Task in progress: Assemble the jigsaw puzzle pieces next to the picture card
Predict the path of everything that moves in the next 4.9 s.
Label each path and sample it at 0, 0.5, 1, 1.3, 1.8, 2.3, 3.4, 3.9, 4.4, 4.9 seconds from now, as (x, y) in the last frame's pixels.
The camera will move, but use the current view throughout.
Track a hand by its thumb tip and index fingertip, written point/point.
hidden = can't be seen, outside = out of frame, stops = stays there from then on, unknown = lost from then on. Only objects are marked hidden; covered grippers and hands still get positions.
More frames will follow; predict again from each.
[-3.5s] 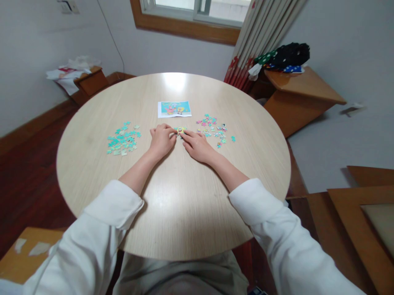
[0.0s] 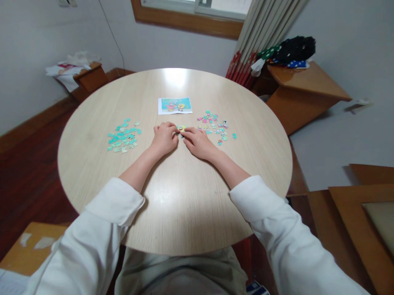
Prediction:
right hand: (185, 139)/(178, 134) (195, 132)/(190, 127) (208, 130)/(208, 129) (208, 130)/(208, 128) (209, 129)/(206, 129) (210, 130)/(204, 130) (206, 130)/(206, 131) (206, 132)/(207, 130) (206, 131)/(205, 132) (206, 132)/(199, 130)

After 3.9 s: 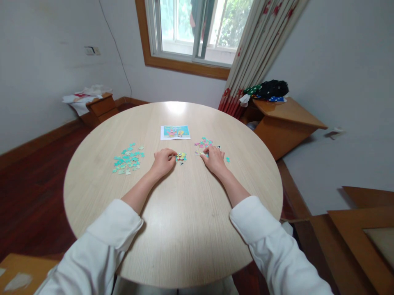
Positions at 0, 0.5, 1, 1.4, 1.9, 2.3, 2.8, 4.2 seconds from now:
right hand: (202, 155)/(203, 154) (203, 155)/(201, 155) (202, 155)/(196, 153) (202, 155)/(195, 154) (202, 156)/(197, 156) (201, 156)/(196, 157) (207, 151)/(202, 150) (223, 150)/(219, 144)

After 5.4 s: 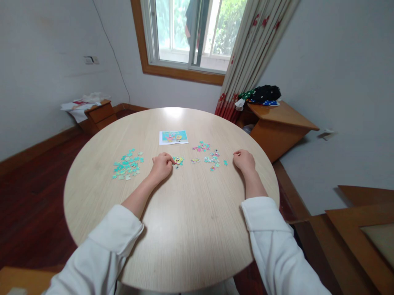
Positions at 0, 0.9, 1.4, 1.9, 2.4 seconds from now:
right hand: (237, 155)/(234, 156) (220, 155)/(216, 154) (207, 153)/(205, 149) (209, 155)/(203, 154) (211, 156)/(203, 158)

